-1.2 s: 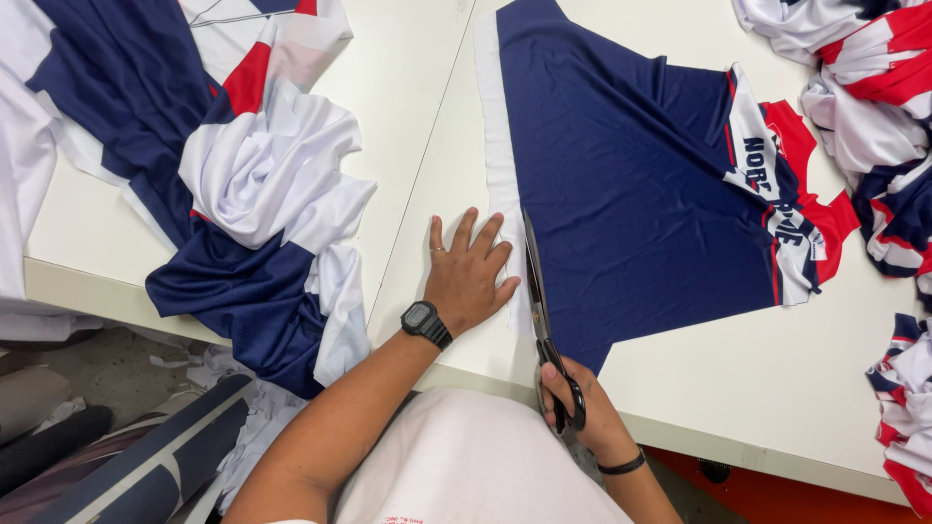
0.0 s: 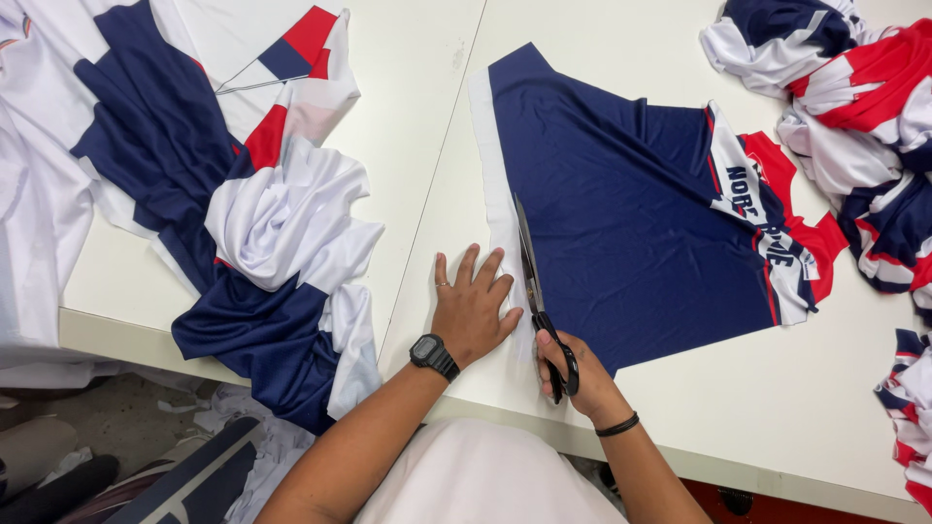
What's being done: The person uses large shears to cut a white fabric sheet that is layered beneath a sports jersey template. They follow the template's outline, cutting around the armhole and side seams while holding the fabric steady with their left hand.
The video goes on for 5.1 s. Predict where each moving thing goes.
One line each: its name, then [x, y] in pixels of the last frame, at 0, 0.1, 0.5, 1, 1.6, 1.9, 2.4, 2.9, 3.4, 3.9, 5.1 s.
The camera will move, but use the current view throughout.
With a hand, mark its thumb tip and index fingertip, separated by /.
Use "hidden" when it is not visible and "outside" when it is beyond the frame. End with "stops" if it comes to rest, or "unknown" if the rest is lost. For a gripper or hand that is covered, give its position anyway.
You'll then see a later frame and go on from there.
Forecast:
large black-handled shears: [536, 300] [536, 297] [533, 300] [532, 286] [525, 277] [522, 260] [512, 243] [509, 228] [506, 207] [501, 190] [487, 160]
white fabric strip: [501, 226] [501, 226] [501, 226] [501, 226] [501, 226] [501, 226] [501, 226] [501, 226] [501, 226] [501, 226] [479, 213]
left hand: [515, 312]/[506, 283] [516, 312]/[506, 282] [515, 311]/[505, 281] [494, 232]/[490, 199] [492, 231]/[485, 198] [487, 229]/[480, 200] [486, 229]/[477, 201] [484, 228]/[474, 201] [483, 226]/[473, 197] stops
right hand: [541, 328]/[543, 359] [540, 326]/[542, 357] [530, 329]/[540, 357] [539, 309]/[539, 340] [525, 300]/[532, 328] [527, 278]/[527, 311] [515, 261]/[519, 294] [516, 246]/[518, 280] [510, 222]/[514, 257] [507, 202]/[509, 241] [489, 167]/[492, 207]

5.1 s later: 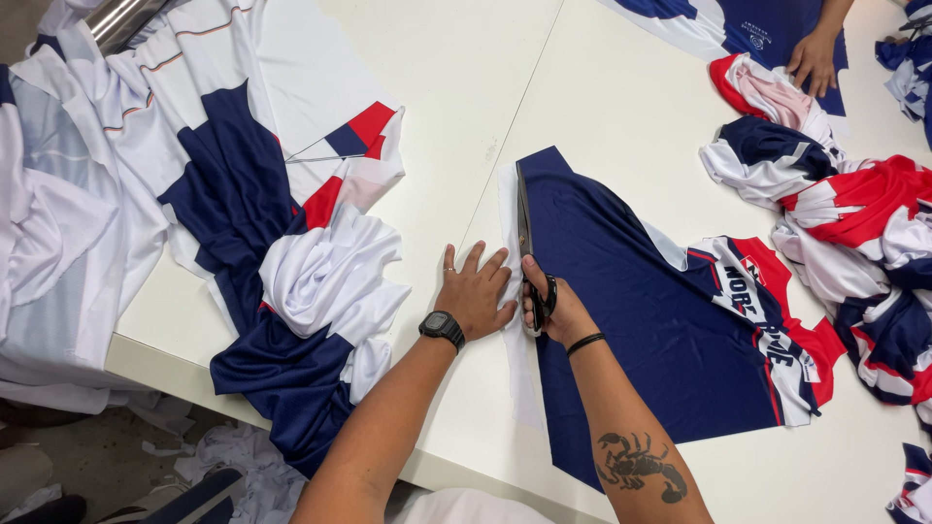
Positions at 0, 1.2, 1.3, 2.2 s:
large black-handled shears: [526, 250] [524, 224] [527, 220] [573, 452]
white fabric strip: [514, 295] [517, 296] [518, 297] [439, 466]
left hand: [508, 306]/[504, 275] [509, 300]/[504, 268] [508, 299]/[504, 265] [460, 463]/[452, 444]
right hand: [528, 257]/[525, 292] [521, 230]/[524, 261] [529, 230]/[525, 263] [604, 487]/[626, 463]

